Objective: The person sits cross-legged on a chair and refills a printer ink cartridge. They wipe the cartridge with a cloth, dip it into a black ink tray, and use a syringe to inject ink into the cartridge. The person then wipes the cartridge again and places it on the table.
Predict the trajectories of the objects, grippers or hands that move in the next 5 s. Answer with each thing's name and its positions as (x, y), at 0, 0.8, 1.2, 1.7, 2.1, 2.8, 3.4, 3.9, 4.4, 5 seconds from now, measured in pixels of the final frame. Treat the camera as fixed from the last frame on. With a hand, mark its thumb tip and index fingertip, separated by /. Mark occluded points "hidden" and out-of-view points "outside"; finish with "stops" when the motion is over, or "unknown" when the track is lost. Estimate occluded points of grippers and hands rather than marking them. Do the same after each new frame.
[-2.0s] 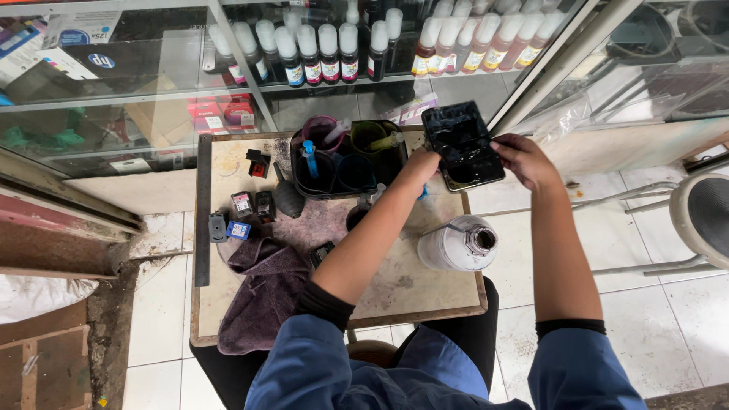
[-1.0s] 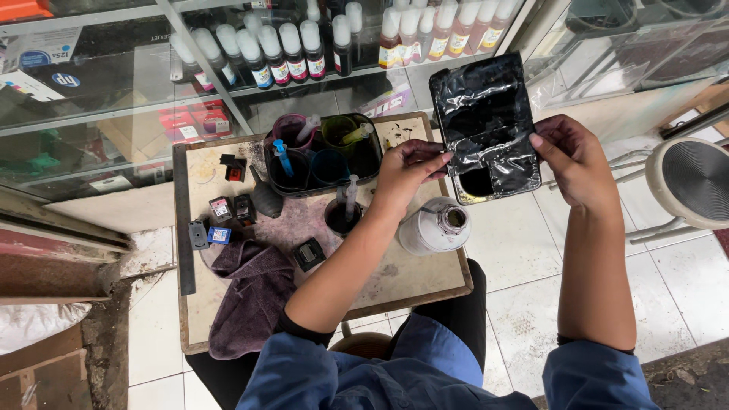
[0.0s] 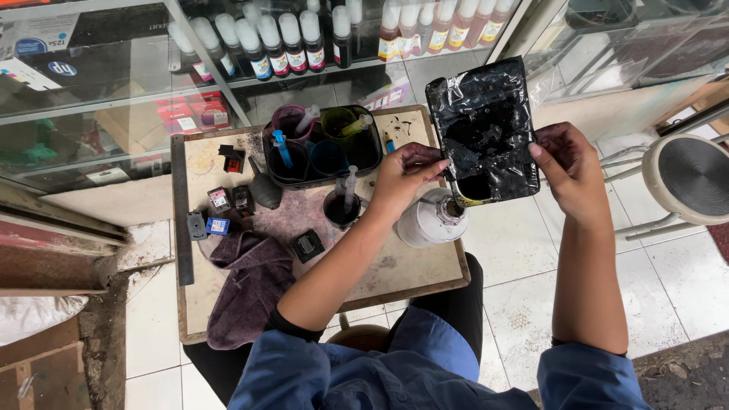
right hand: (532, 146)/(537, 143) (531, 153)/(538, 149) (531, 157)/(539, 151) (532, 158)/(541, 151) (531, 159)/(540, 153) (532, 160)/(541, 154) (532, 163)/(543, 157) stops

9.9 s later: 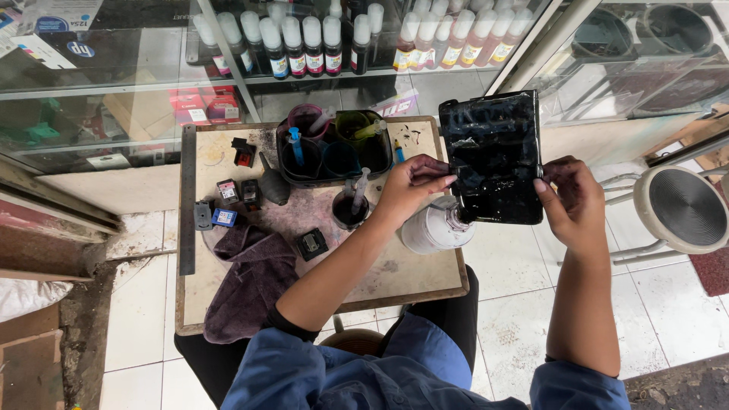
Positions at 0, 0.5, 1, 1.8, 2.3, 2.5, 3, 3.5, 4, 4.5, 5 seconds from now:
black ink tray: (491, 157) (490, 159) (490, 160) (490, 161) (490, 160) (490, 158) (493, 151) (480, 127) (444, 139) (443, 137) (438, 136)
left hand: (452, 182)/(446, 173) (452, 182)/(445, 175) (452, 182)/(446, 173) (452, 182)/(446, 174) (452, 182)/(446, 174) (451, 182)/(445, 173) (452, 176)/(447, 168) (440, 147)/(446, 141) (415, 146)/(417, 146) (408, 163)/(408, 163) (278, 322)/(294, 308)
right hand: (540, 183)/(550, 176) (540, 185)/(551, 178) (540, 185)/(550, 180) (540, 186)/(549, 180) (539, 186)/(548, 179) (539, 183)/(550, 177) (539, 161)/(544, 158) (520, 123)/(522, 121) (470, 136)/(471, 134) (468, 140)/(466, 138) (500, 158)/(488, 157)

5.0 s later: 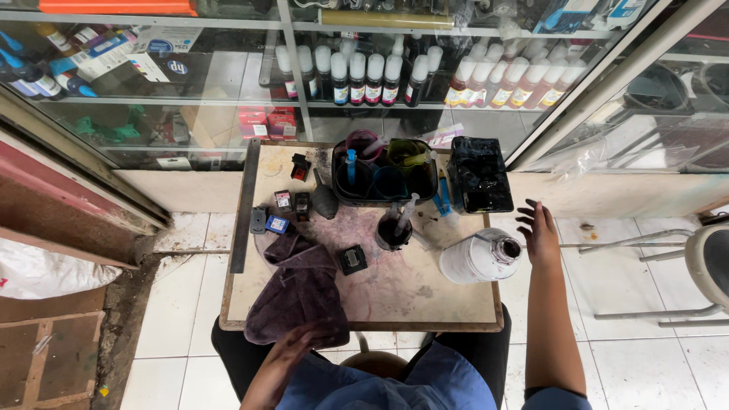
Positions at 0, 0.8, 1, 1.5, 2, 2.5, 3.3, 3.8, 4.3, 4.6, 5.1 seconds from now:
purple cloth: (297, 292) (298, 291) (299, 292) (301, 295) (308, 324) (342, 335) (304, 282) (248, 305) (252, 310) (258, 304) (258, 304)
black ink cartridge: (352, 260) (352, 260) (352, 260) (352, 260) (352, 260) (352, 260) (352, 260) (352, 260) (352, 260) (355, 259) (334, 256)
left hand: (309, 335)/(323, 324) (260, 306)/(261, 300) (258, 307)/(262, 301) (293, 298)/(282, 288) (307, 337)/(303, 329) (335, 341)/(352, 328) (309, 283)/(302, 276) (262, 296)/(223, 283) (317, 288)/(304, 268) (361, 277)/(350, 246) (320, 255)/(337, 255)
right hand: (539, 202)/(527, 199) (465, 274)/(488, 254) (457, 273)/(481, 255) (460, 300)/(487, 293) (315, 347)/(309, 289) (330, 344)/(339, 323) (307, 323)/(306, 285) (342, 315)/(346, 321) (404, 289)/(401, 284) stops

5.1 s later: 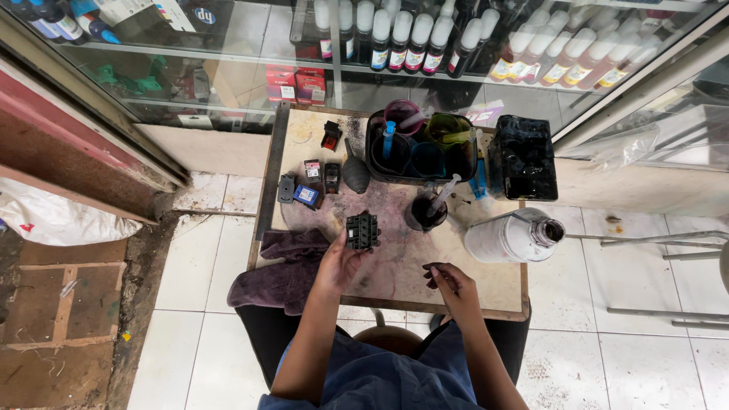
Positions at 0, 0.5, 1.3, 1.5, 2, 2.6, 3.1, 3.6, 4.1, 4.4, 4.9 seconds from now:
white plastic bottle: (511, 237) (511, 237) (511, 237) (511, 237) (546, 234) (535, 223) stops
black ink cartridge: (362, 231) (361, 243) (356, 244) (355, 245) (353, 246) (356, 246) (360, 245) (356, 246) (356, 246) (358, 246) (365, 247)
left hand: (345, 228)/(362, 230) (356, 252)/(356, 238) (369, 259)/(348, 231) (368, 262)/(347, 235) (365, 261)/(344, 235) (367, 262)/(346, 237) (369, 261)/(350, 237) (367, 262)/(346, 236) (367, 262)/(347, 235) (369, 262)/(350, 235) (370, 259)/(361, 239)
right hand: (432, 271)/(426, 268) (431, 259)/(429, 259) (473, 272)/(501, 278) (473, 251)/(556, 264) (506, 241)/(562, 239) (495, 236)/(547, 228) (490, 267)/(495, 254) (460, 209)/(471, 198) (473, 202)/(483, 199) (468, 202)/(481, 198) (470, 208)/(482, 200)

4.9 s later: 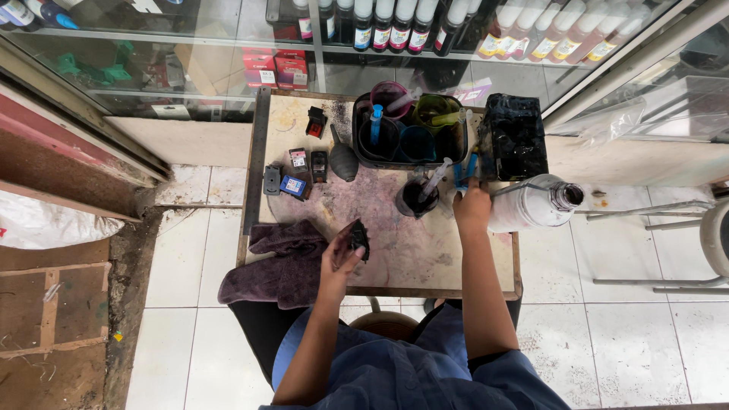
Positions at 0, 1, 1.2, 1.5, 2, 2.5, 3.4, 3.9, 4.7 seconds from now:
black ink cartridge: (358, 240) (367, 232) (374, 234) (374, 234) (374, 234) (374, 234) (374, 234) (365, 234) (362, 230)
blue syringe: (472, 165) (437, 188) (425, 187) (416, 182) (414, 187) (414, 185) (447, 189) (452, 205) (449, 217)
left hand: (363, 250)/(353, 230) (380, 241)/(363, 218) (394, 220)/(383, 192) (415, 200)/(411, 181) (413, 196)/(407, 187) (413, 195)/(406, 189) (398, 205)/(389, 181) (362, 243)/(350, 231) (365, 248)/(343, 223)
right hand: (461, 192)/(473, 183) (446, 182)/(453, 180) (424, 187)/(434, 182) (415, 186)/(420, 175) (418, 196)/(420, 183) (419, 191)/(421, 180) (460, 184)/(467, 179) (460, 202)/(476, 192) (469, 221)/(460, 212)

